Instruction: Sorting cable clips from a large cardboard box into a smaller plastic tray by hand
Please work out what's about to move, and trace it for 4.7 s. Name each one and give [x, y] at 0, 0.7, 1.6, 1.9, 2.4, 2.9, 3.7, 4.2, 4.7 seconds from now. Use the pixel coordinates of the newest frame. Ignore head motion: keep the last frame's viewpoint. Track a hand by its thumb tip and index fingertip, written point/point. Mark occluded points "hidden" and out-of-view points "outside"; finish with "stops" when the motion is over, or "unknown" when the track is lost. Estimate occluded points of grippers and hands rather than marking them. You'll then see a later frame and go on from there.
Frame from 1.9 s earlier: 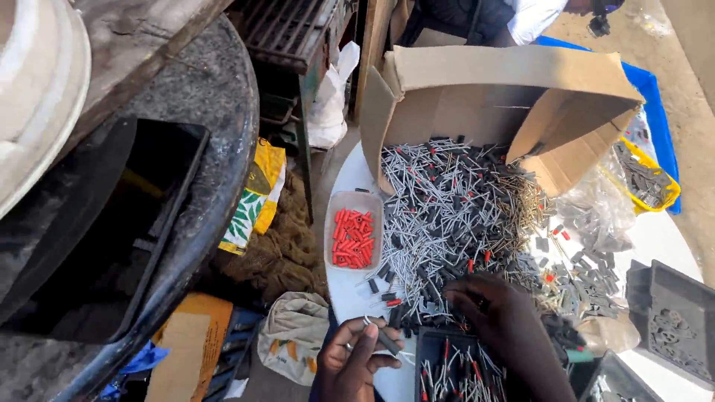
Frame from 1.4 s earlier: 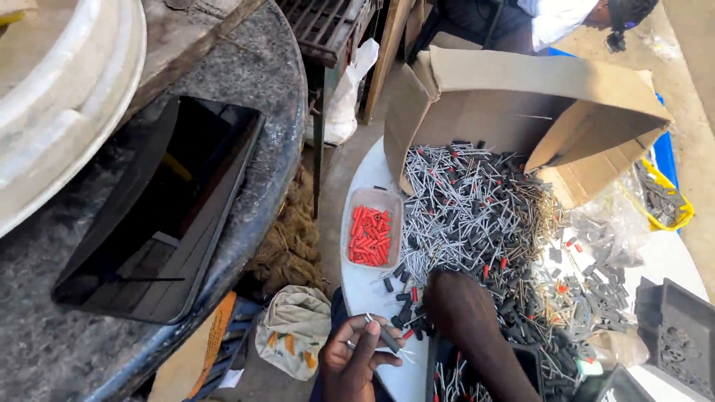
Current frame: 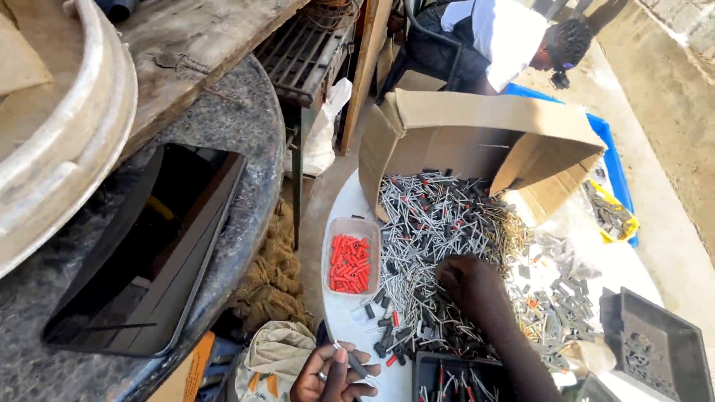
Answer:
bunch of grey plugs with silver screws: [356, 364] [351, 364] [360, 367] [361, 370] [378, 366] [389, 349] [431, 382] [387, 369] [374, 370]
left hand: [341, 352]/[351, 351] [338, 351]/[349, 350] [347, 353]/[360, 352] [349, 354]/[360, 354] [366, 350]/[378, 353] [371, 335]/[383, 337] [418, 369]/[421, 367] [370, 359]/[374, 359] [356, 356]/[364, 358]
right hand: [442, 274]/[444, 281] [450, 266]/[463, 277] [429, 258]/[428, 246] [438, 256]/[441, 261] [427, 254]/[427, 254] [479, 371]/[474, 374] outside [456, 284]/[449, 287] [428, 270]/[432, 264]

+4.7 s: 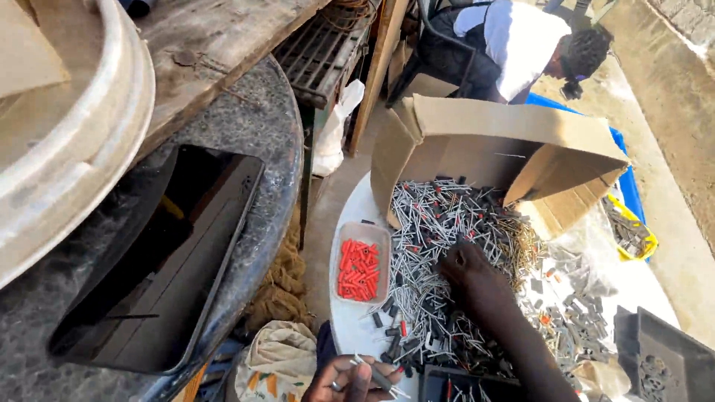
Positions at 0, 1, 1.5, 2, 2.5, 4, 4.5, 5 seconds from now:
bunch of grey plugs with silver screws: [381, 380] [432, 389] [432, 392] [427, 390] [429, 389] hidden outside hidden
left hand: [363, 365]/[371, 366] [422, 371]/[419, 383] [420, 375]/[414, 385] [417, 377]/[415, 385] [415, 371]/[411, 381] unknown
right hand: [440, 279]/[444, 274] outside outside/[463, 400] outside/[448, 398] outside unknown

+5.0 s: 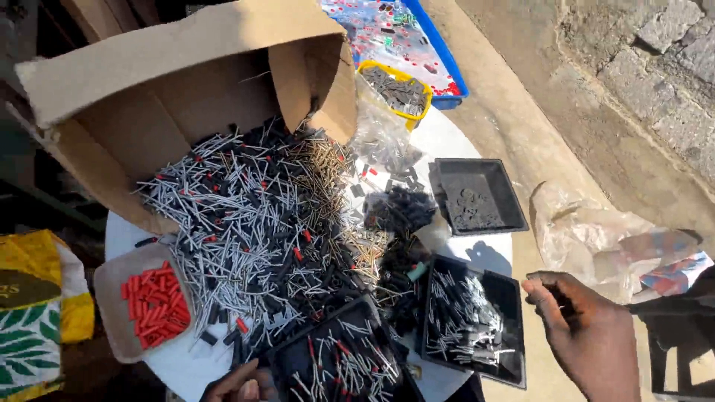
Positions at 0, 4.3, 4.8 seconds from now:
bunch of grey plugs with silver screws: hidden [322, 355] [336, 361]

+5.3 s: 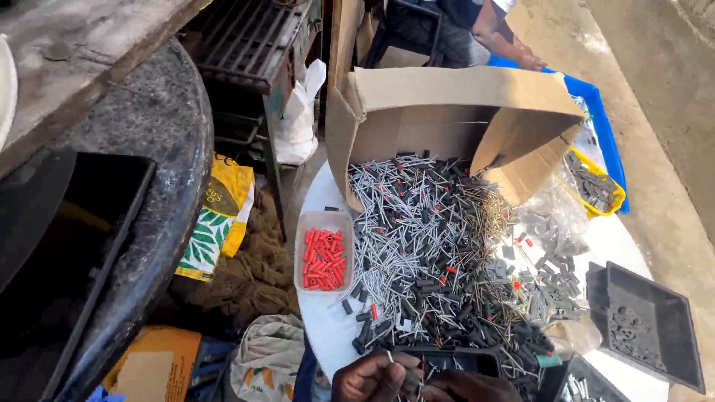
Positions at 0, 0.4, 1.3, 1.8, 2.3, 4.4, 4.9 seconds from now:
bunch of grey plugs with silver screws: [404, 379] [382, 370] [413, 364] [422, 374] [382, 363] hidden hidden
left hand: [401, 367]/[415, 362] [374, 359]/[390, 358] [399, 346]/[414, 344] [415, 365]/[423, 358] [379, 355]/[387, 350] unknown
right hand: [421, 389]/[430, 398] [413, 274]/[421, 281] outside/[456, 394] [435, 398]/[449, 400] [418, 268]/[413, 260] [422, 205]/[435, 218] [451, 211]/[452, 218]

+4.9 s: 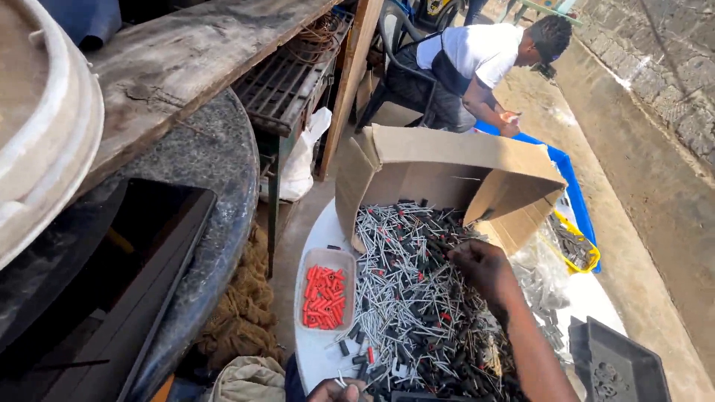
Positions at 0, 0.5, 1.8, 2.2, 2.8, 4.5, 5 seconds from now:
right hand: [449, 254]/[449, 261] [484, 325]/[483, 318] unknown

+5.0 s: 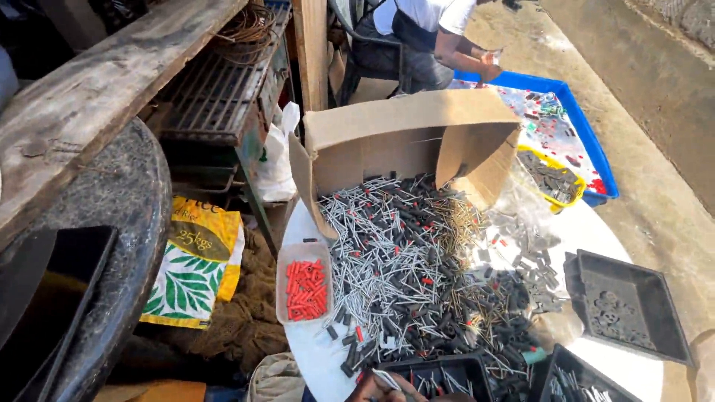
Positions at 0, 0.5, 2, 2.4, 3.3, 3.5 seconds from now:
bunch of grey plugs with silver screws: [408, 398] [415, 399] outside hidden hidden hidden

